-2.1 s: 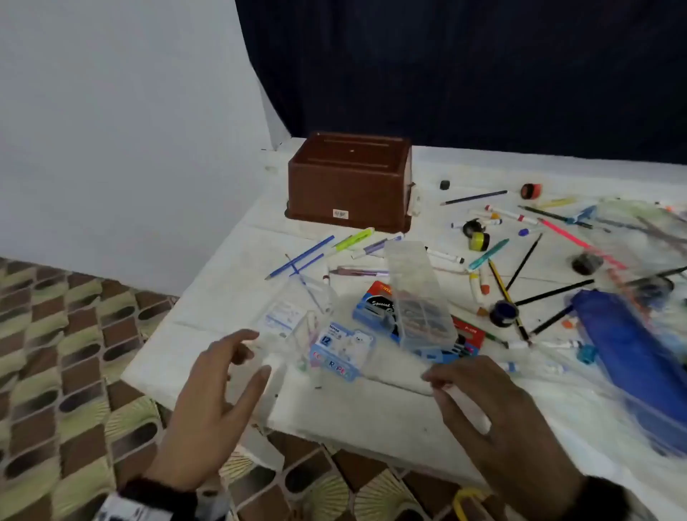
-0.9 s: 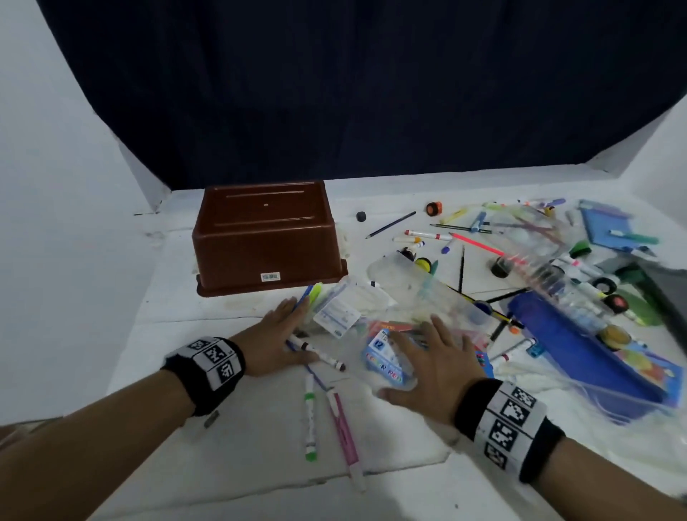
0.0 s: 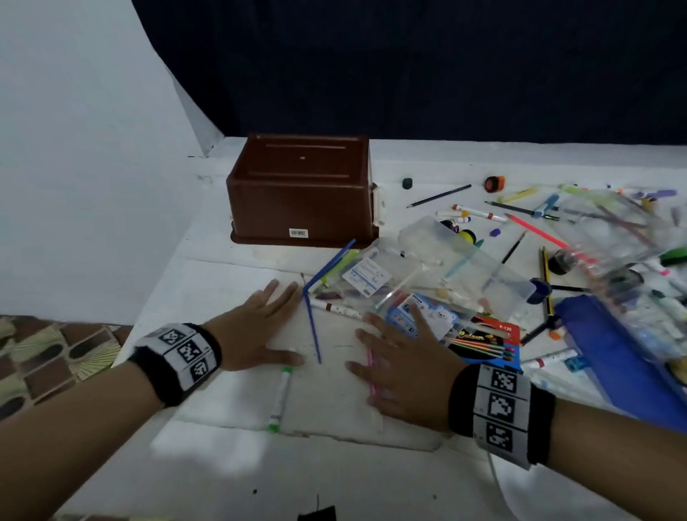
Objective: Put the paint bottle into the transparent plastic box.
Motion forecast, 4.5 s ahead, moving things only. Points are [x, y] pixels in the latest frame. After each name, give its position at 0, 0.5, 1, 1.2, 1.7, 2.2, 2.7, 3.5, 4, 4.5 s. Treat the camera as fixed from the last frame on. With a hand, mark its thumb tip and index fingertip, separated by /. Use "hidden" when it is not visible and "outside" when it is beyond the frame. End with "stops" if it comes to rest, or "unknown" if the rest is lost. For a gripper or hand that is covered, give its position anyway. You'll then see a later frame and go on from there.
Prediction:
long transparent plastic box: [464, 264] [505, 267] [517, 266] [517, 266] [517, 266] [522, 259] [510, 262] stops
white marker with green ends: [280, 397] [280, 397] [280, 397] [280, 397] [396, 314] [420, 311] [380, 342] [338, 350] [420, 204] hidden
pink pen: [372, 376] [393, 347] [414, 319] [435, 332] [440, 335] [433, 357] stops
clear marker case with labels: [392, 293] [425, 283] [438, 282] [441, 283] [439, 287] [452, 295] [444, 286] [425, 280] [463, 302] [463, 302]
blue and red pencil pack: [472, 338] [516, 326] hidden hidden hidden hidden hidden hidden hidden hidden
blue paintbrush: [328, 266] [378, 238] [373, 253] [373, 253] [391, 238] [404, 235] [397, 240] stops
thin blue paintbrush: [312, 325] [353, 261] [359, 316] [359, 316] [378, 327] [407, 333] stops
neon yellow highlighter: [338, 266] [377, 251] [388, 261] [388, 261] [389, 262] [405, 250] stops
left hand: [302, 360]/[299, 287] [383, 327]/[360, 267] [323, 342]/[321, 295] [328, 375]/[321, 311] [386, 334]/[360, 256] [414, 323]/[388, 244] [376, 282]/[369, 237] [329, 326]/[338, 322] [402, 215]/[402, 206] [287, 176]/[290, 162]
right hand: [371, 398]/[358, 370] [438, 351]/[419, 338] [455, 366]/[427, 335] [454, 353]/[422, 311] [452, 349]/[428, 308] [465, 344]/[447, 305] [422, 276]/[415, 267] [400, 288]/[399, 287] [478, 284]/[477, 272] [388, 191]/[385, 179]

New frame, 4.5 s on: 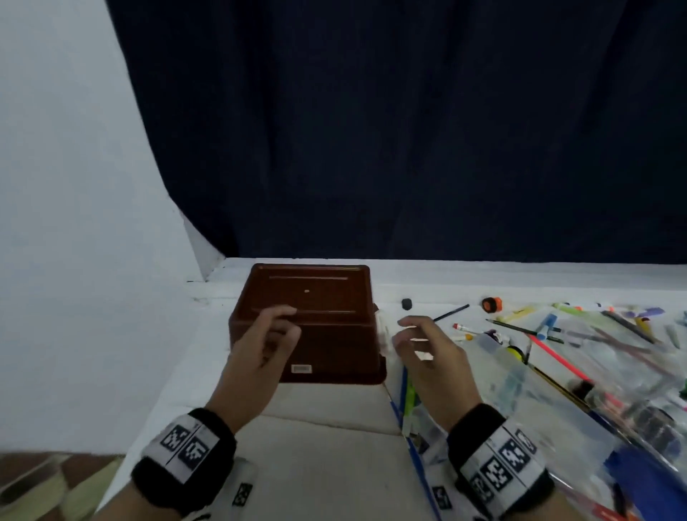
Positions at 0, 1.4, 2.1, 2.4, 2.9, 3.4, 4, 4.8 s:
brown plastic bin: [308, 322] [288, 405] outside outside stops
left hand: [294, 330]/[297, 313] [141, 455]/[124, 395] outside outside outside outside outside outside
right hand: [399, 340]/[396, 330] [372, 442]/[387, 404] outside outside outside outside outside outside

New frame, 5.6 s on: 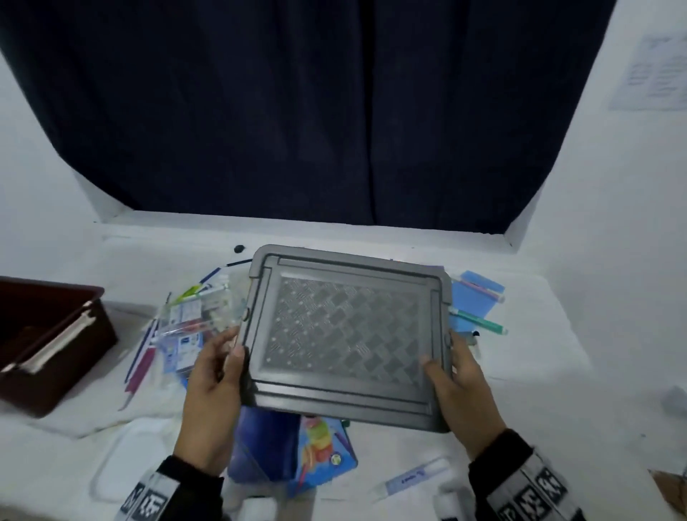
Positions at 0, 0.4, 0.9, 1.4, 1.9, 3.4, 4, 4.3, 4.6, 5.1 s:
gray bin lid: [346, 335] [217, 293] [54, 244] [31, 219] [50, 219] [84, 280] stops
long transparent plastic box: [243, 302] [243, 302] [243, 302] [243, 302] [243, 302] [243, 302] [243, 302] [243, 302] [243, 302] [258, 321]
transparent box lid: [226, 448] [226, 448] [226, 448] [226, 448] [226, 448] [226, 448] [226, 448] [215, 441] [262, 380] [310, 357]
left hand: [240, 348]/[247, 332] [87, 303]/[88, 279] outside outside outside outside [68, 392]/[94, 361] [101, 433]/[142, 400] [189, 348]/[212, 324] [229, 335]/[280, 315]
right hand: [424, 357]/[433, 327] [308, 305]/[310, 279] [161, 260]/[143, 247] [100, 207]/[88, 198] [84, 218]/[98, 204] outside [152, 486]/[208, 421] [173, 489]/[210, 408] [226, 386]/[260, 323] [291, 336]/[326, 292]

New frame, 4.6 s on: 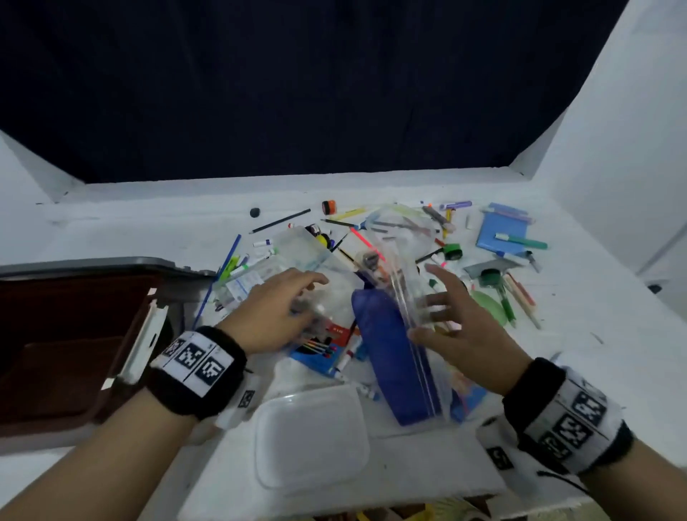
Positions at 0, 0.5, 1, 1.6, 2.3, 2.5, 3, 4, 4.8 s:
long transparent plastic box: [317, 263] [332, 283] [333, 261] [376, 267] [443, 360] [446, 366] [441, 369] [446, 440] [409, 373]
transparent box lid: [413, 322] [429, 288] [428, 298] [440, 324] [464, 367] [464, 373] [456, 377] [454, 448] [413, 380]
white container lid: [311, 437] [311, 437] [311, 437] [311, 437] [311, 437] [311, 437] [311, 437] [318, 392] [317, 342]
left hand: [313, 311]/[329, 282] [315, 297]/[358, 267] [326, 268]/[366, 232] [386, 289]/[331, 221] [435, 410]/[398, 351] [430, 412]/[395, 353] [433, 410]/[402, 340] [351, 432]/[344, 377] [333, 375]/[340, 323]
right hand: [409, 330]/[422, 262] [430, 274]/[444, 227] [437, 278]/[448, 226] [482, 340]/[481, 283] [520, 384]/[506, 325] [525, 394]/[508, 333] [508, 402]/[475, 338] [522, 464]/[469, 382] [469, 401]/[438, 335]

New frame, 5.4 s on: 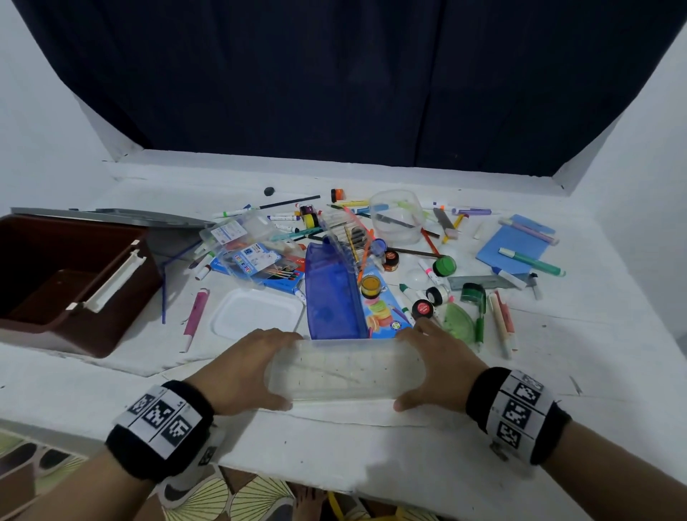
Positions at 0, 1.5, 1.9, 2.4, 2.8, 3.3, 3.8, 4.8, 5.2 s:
transparent box lid: [346, 376] [350, 392] stops
yellow paint bottle: [370, 286] [372, 286] [374, 269] [391, 369] [392, 374] stops
red paint bottle: [423, 309] [422, 304] [427, 286] [419, 373] stops
white paint bottle: [435, 295] [435, 295] [435, 295] [435, 295] [435, 295] [435, 295] [437, 291] [401, 305] [383, 342]
dark green paint bottle: [472, 293] [472, 293] [472, 293] [472, 293] [472, 293] [472, 293] [476, 292] [448, 307] [415, 346]
left hand: [296, 403]/[307, 334] [362, 285]/[380, 279] [376, 276]/[395, 245] [396, 384]/[401, 361] [404, 386]/[409, 374] [400, 374]/[403, 346] [441, 289]/[434, 275] [421, 320]/[418, 299] [400, 359]/[399, 336]
right hand: [391, 406]/[392, 336] [419, 305]/[423, 306] [419, 296]/[420, 284] [417, 383]/[414, 378] [410, 382]/[401, 365] [422, 357]/[420, 338] [478, 291]/[471, 280] [441, 322]/[445, 298] [406, 357]/[400, 337]

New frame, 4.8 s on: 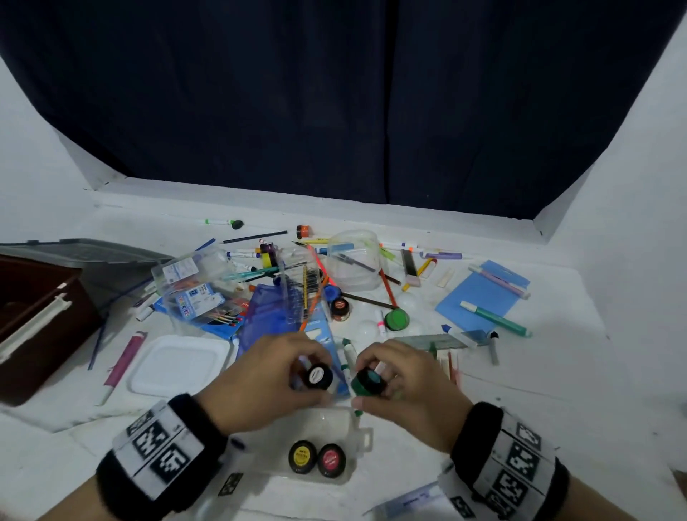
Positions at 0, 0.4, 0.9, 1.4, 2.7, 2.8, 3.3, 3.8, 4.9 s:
white paint bottle: [317, 376] [298, 415] [300, 415] [306, 422] [308, 422] [308, 422] [308, 422] [308, 422] hidden
dark green paint bottle: [369, 381] [334, 422] [334, 426] [335, 424] [336, 425] [336, 425] [336, 425] [336, 425] hidden
brown paint bottle: [339, 309] [339, 309] [339, 309] [339, 309] [340, 308] [341, 311] [332, 302] [242, 343] [248, 448]
light green paint bottle: [396, 320] [396, 320] [396, 320] [396, 320] [394, 321] [394, 321] [390, 305] [321, 355] [268, 453]
left hand: [331, 398]/[333, 372] [310, 440]/[316, 410] [301, 435]/[317, 413] [308, 424]/[323, 404] [336, 313]/[355, 299] [339, 311]/[358, 301] [332, 312]/[344, 296] [241, 359]/[250, 334] [238, 467]/[249, 440]
right hand: [353, 403]/[361, 374] [316, 439]/[316, 411] [322, 427]/[327, 411] [322, 428]/[327, 407] [401, 330]/[391, 321] [401, 333]/[393, 326] [386, 309]/[389, 298] [318, 362]/[314, 347] [261, 465]/[260, 437]

